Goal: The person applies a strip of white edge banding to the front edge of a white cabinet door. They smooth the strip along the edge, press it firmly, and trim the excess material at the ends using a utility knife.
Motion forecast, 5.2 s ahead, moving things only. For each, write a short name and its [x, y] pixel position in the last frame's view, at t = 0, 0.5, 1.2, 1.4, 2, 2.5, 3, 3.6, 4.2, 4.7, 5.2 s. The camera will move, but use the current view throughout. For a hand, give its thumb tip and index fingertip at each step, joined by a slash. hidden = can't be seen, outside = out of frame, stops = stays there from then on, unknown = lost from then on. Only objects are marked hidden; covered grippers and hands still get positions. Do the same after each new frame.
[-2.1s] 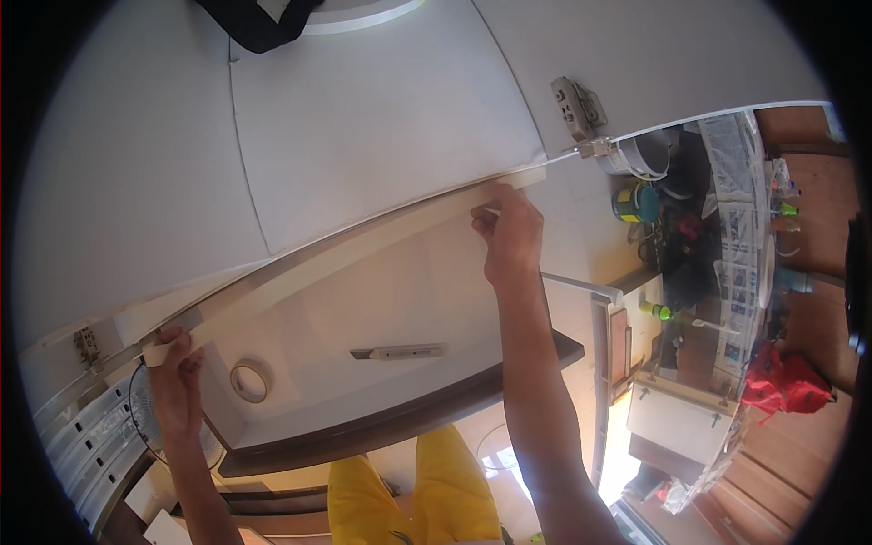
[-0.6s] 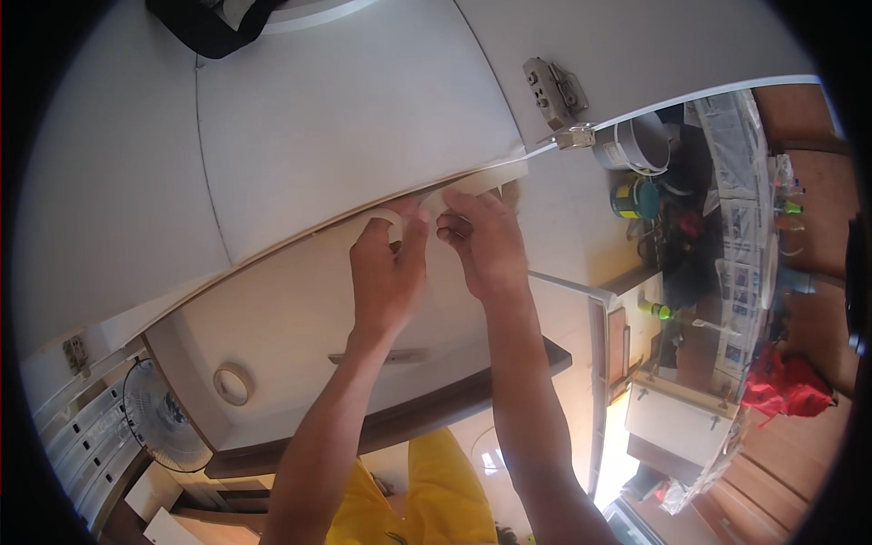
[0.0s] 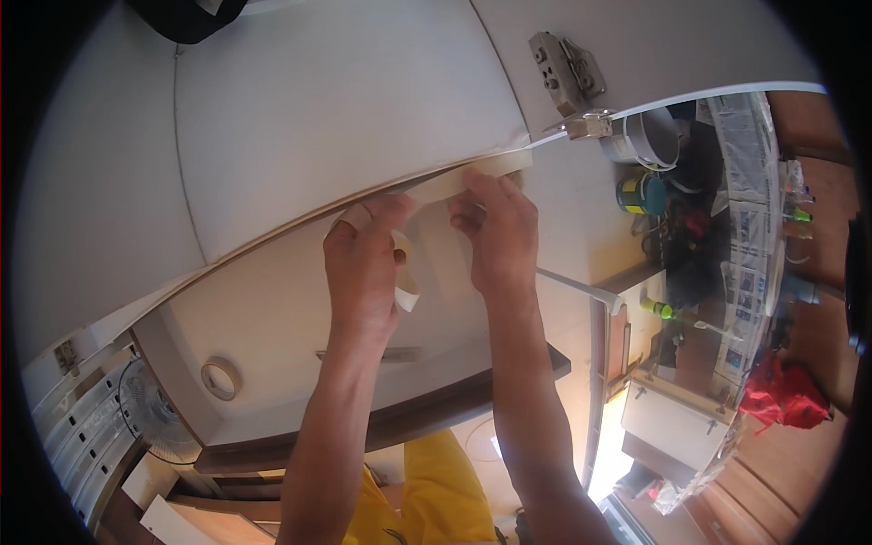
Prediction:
long off-white edge banding strip: [354, 217] [332, 241] [356, 265] [327, 258] [285, 273] [281, 268] [280, 266] [277, 266] [274, 266] [274, 263] [271, 259]
left hand: [402, 195]/[401, 208] [391, 207]/[354, 222] [227, 331]/[236, 319] [109, 426]/[124, 417] [122, 381]/[137, 366] [122, 370]/[137, 362] [122, 365]/[136, 356] [122, 365]/[136, 356] [124, 357]/[139, 349] [124, 348]/[139, 341] [128, 347]/[141, 339]
right hand: [476, 174]/[465, 176] [474, 171]/[464, 173] [441, 189]/[439, 194] [439, 189]/[434, 190] [472, 178]/[460, 178] [479, 172]/[469, 179] [475, 172]/[467, 176] [469, 171]/[464, 175] [465, 175]/[464, 180] [443, 183]/[438, 179] [439, 180]/[439, 183]

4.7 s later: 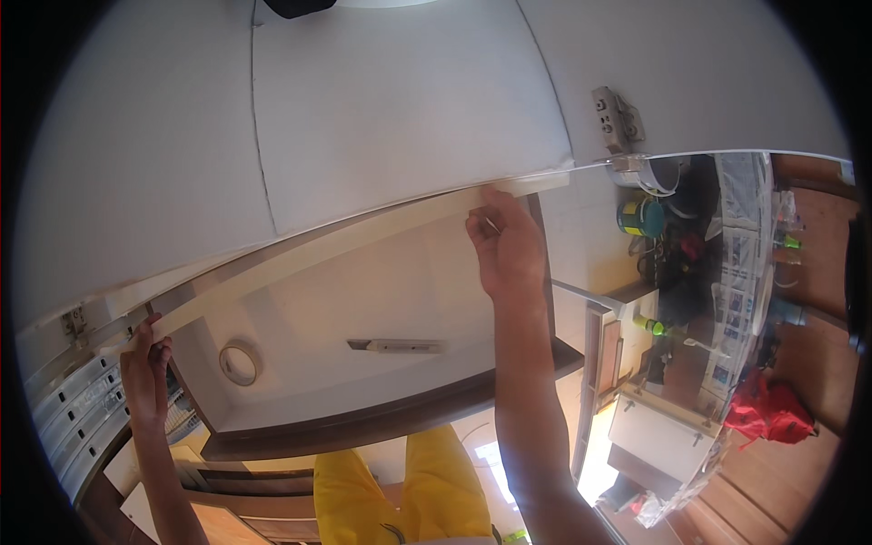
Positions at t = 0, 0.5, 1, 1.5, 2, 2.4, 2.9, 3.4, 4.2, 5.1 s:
left hand: [141, 322]/[158, 316] [145, 321]/[160, 315] [149, 316]/[153, 307] [144, 315]/[146, 304] [141, 316]/[147, 308] [140, 317]/[146, 307] [145, 310]/[144, 304] [145, 305]/[144, 296] stops
right hand: [495, 192]/[489, 188] [493, 189]/[491, 192] [485, 190]/[489, 188] [460, 196]/[454, 198] [460, 195]/[454, 199] [472, 193]/[467, 198] [453, 199]/[449, 203] [448, 196]/[445, 203] [459, 197]/[450, 202] [413, 204]/[408, 214]

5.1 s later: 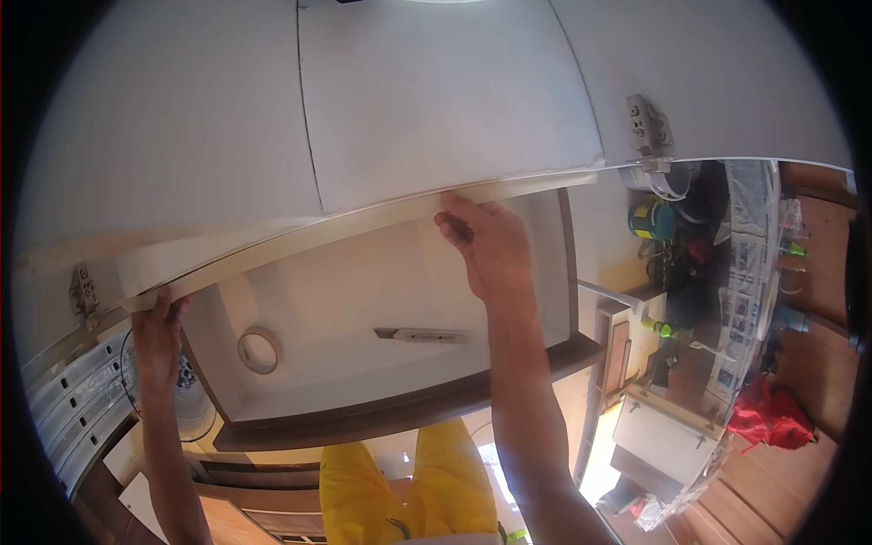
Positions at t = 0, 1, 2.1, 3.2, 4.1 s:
left hand: [161, 288]/[159, 276] [158, 288]/[145, 276] [150, 291]/[140, 279] [152, 295]/[146, 288] [148, 295]/[144, 286]
right hand: [453, 193]/[446, 203] [440, 200]/[436, 207] [460, 194]/[456, 207] [472, 191]/[468, 201] [478, 194]/[474, 196]

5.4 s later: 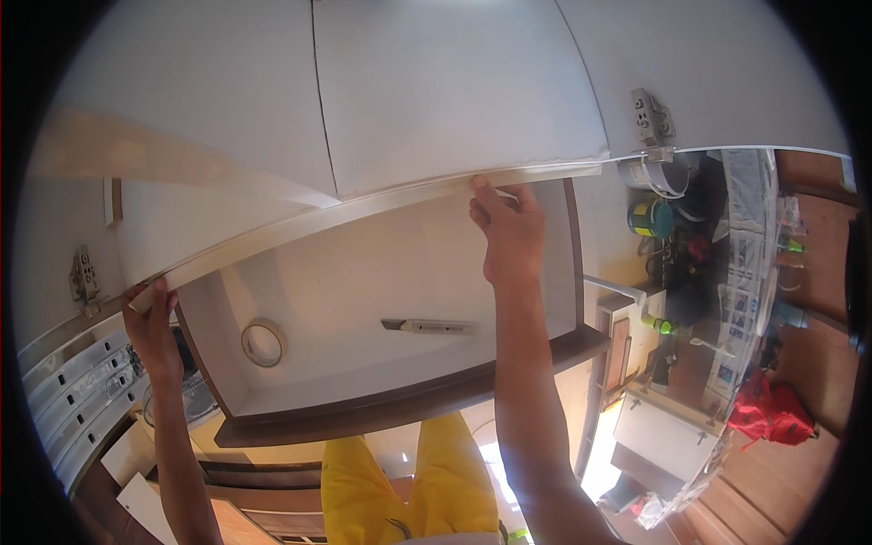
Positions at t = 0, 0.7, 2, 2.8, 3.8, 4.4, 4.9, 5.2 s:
left hand: [157, 280]/[151, 282] [164, 291]/[152, 288] [156, 281]/[152, 275] [152, 281]/[151, 275] [163, 277]/[155, 268] [158, 277]/[150, 267] stops
right hand: [478, 179]/[485, 186] [418, 192]/[420, 200] [424, 190]/[418, 203] [409, 194]/[416, 214] [353, 206]/[355, 219] [348, 210]/[351, 226] [349, 204]/[353, 225] [348, 206]/[358, 220]

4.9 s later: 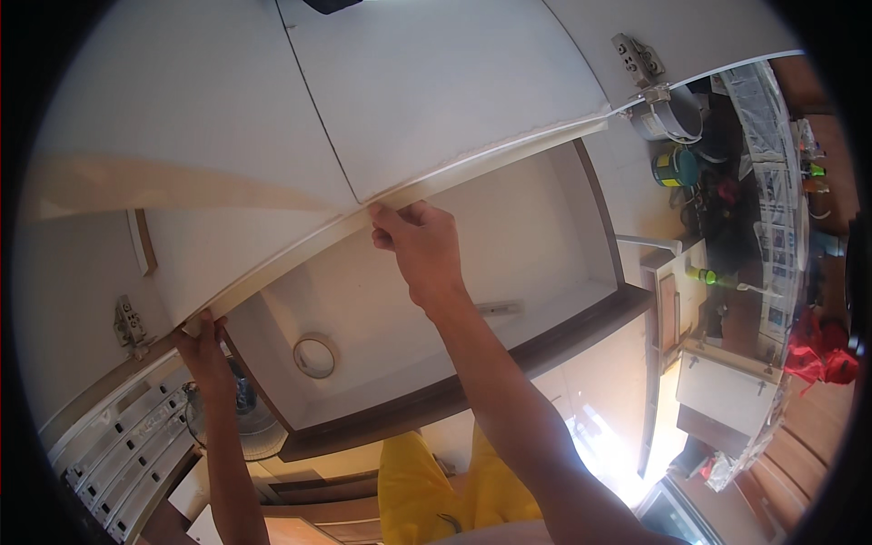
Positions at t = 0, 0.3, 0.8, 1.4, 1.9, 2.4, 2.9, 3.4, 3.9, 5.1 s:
long off-white edge banding strip: [365, 215] [366, 213] [366, 212] [351, 225] [348, 225] [339, 230] [346, 226] [343, 226] [343, 227] [351, 224]
left hand: [202, 310]/[182, 303] [202, 310]/[187, 306] [206, 307]/[192, 311] [218, 309]/[219, 307] [210, 313]/[218, 313] [199, 320]/[208, 317] stops
right hand: [372, 206]/[381, 225] [373, 208]/[385, 221] [309, 257]/[317, 251] [271, 268]/[281, 270] [255, 282]/[266, 284] [239, 289]/[249, 296] [239, 290]/[248, 294] [257, 274]/[264, 281] [229, 298]/[241, 302] [225, 299]/[237, 306]

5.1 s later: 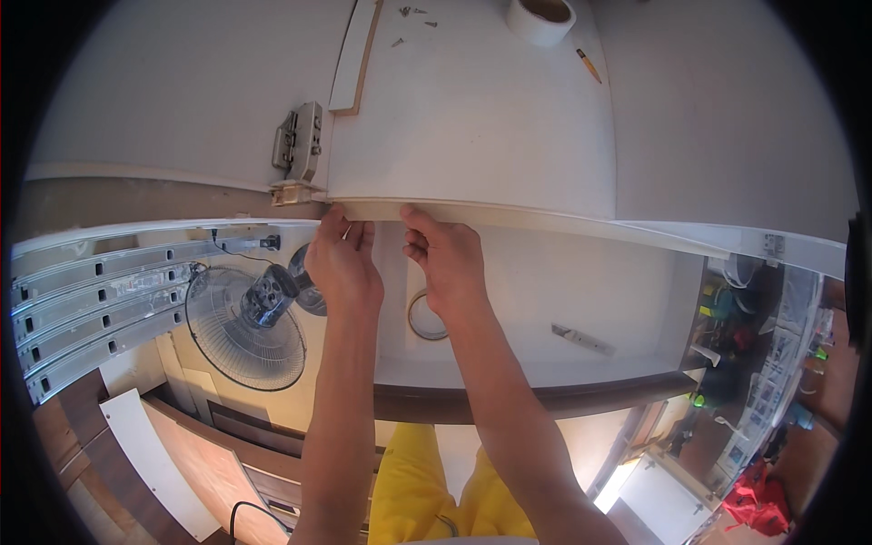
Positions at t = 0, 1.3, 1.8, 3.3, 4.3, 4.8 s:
right hand: [407, 208]/[410, 223] [390, 217]/[393, 227] [367, 211]/[368, 213] [367, 207]/[366, 212] [391, 211]/[400, 221] [550, 216]/[547, 225]

